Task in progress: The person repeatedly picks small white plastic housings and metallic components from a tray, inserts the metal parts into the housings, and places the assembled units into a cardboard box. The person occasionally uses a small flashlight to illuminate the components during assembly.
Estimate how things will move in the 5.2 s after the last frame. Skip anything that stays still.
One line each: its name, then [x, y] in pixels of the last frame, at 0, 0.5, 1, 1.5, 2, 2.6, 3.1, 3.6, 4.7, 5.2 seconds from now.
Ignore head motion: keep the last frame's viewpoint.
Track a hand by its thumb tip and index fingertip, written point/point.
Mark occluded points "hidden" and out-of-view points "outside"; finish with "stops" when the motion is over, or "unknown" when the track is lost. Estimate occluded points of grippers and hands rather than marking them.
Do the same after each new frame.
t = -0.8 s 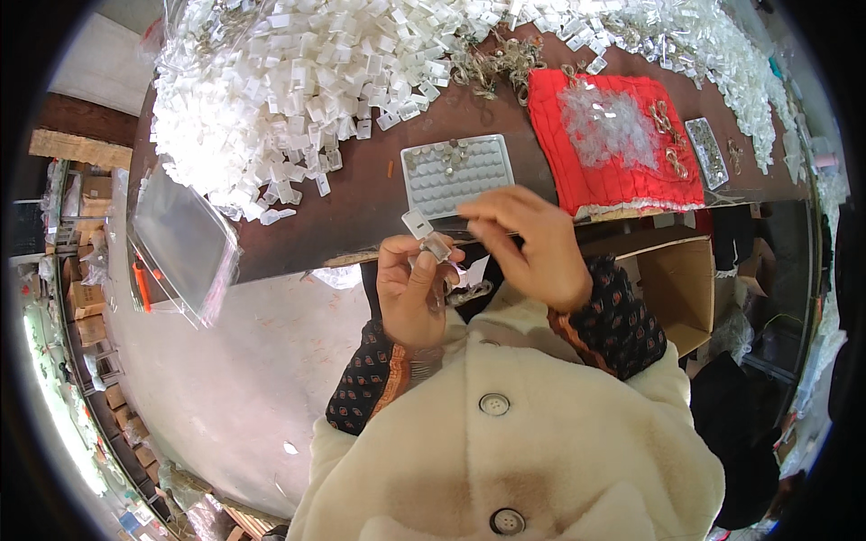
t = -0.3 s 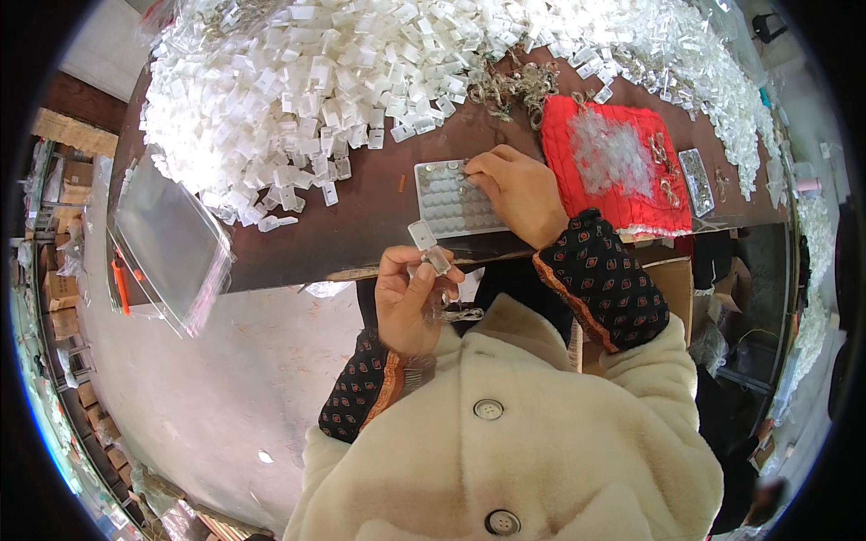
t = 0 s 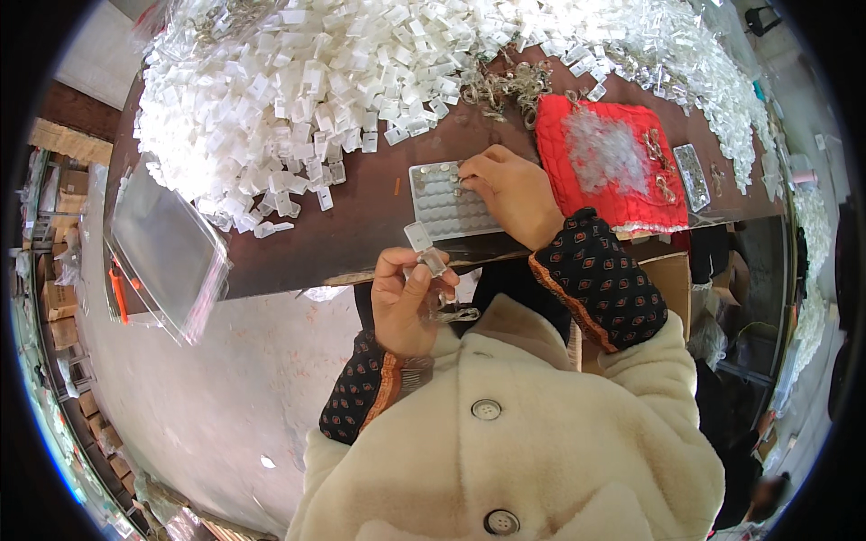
white plastic battery housing with LED wire: [426, 252] [427, 247] [431, 247] [434, 249] [431, 241] [402, 240] [427, 247] [463, 264] [506, 305] [504, 317]
left hand: [421, 269]/[415, 256] [418, 265]/[415, 254] [430, 275]/[419, 258] [425, 272]/[422, 257] [425, 268]/[420, 253] [396, 259]/[395, 242] [403, 241]/[416, 225] [433, 253]/[455, 226] [475, 271]/[503, 270] [480, 293]/[498, 296]
right hand: [471, 181]/[468, 172] [471, 193]/[470, 181] [469, 268]/[452, 257] [469, 260]/[460, 250] [459, 274]/[449, 255] [448, 199]/[451, 190] [442, 237]/[450, 228] [481, 264]/[489, 257] [537, 305]/[539, 294] [522, 317]/[524, 308]

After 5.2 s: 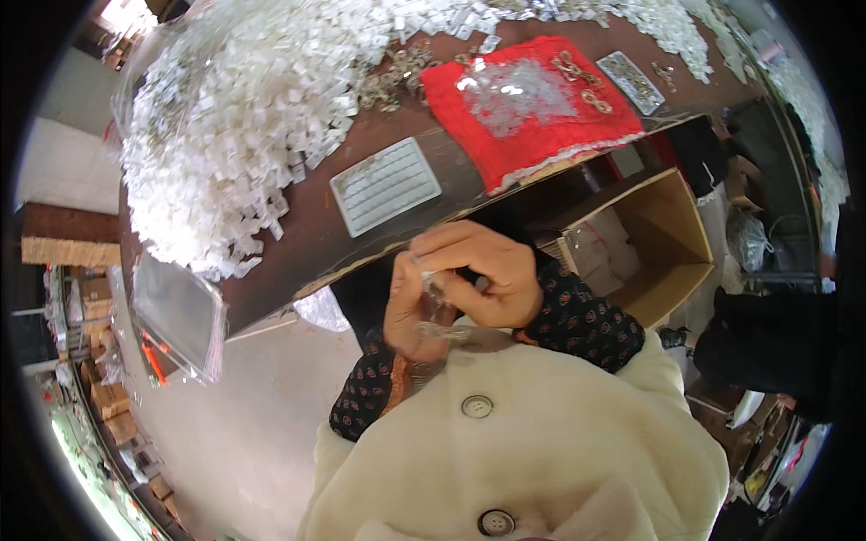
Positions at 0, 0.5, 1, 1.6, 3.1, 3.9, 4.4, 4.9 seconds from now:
white plastic battery housing with LED wire: [429, 280] [434, 253] [433, 252] [430, 258] [313, 303] hidden hidden hidden
white plastic hinged housing: hidden hidden hidden hidden hidden [279, 260] [320, 259] [333, 245]
left hand: [405, 265]/[429, 263] [412, 252]/[427, 243] [414, 250]/[425, 246] [407, 260]/[420, 249] [302, 295]/[299, 292] [279, 267]/[299, 249] [314, 271]/[330, 251] [329, 256]/[345, 245]
right hand: [443, 274]/[427, 262] [520, 149]/[518, 134] [514, 131]/[513, 126] [452, 236]/[439, 231] [281, 222]/[274, 215] [301, 270]/[296, 263] [386, 62]/[382, 56] [384, 70]/[401, 65]

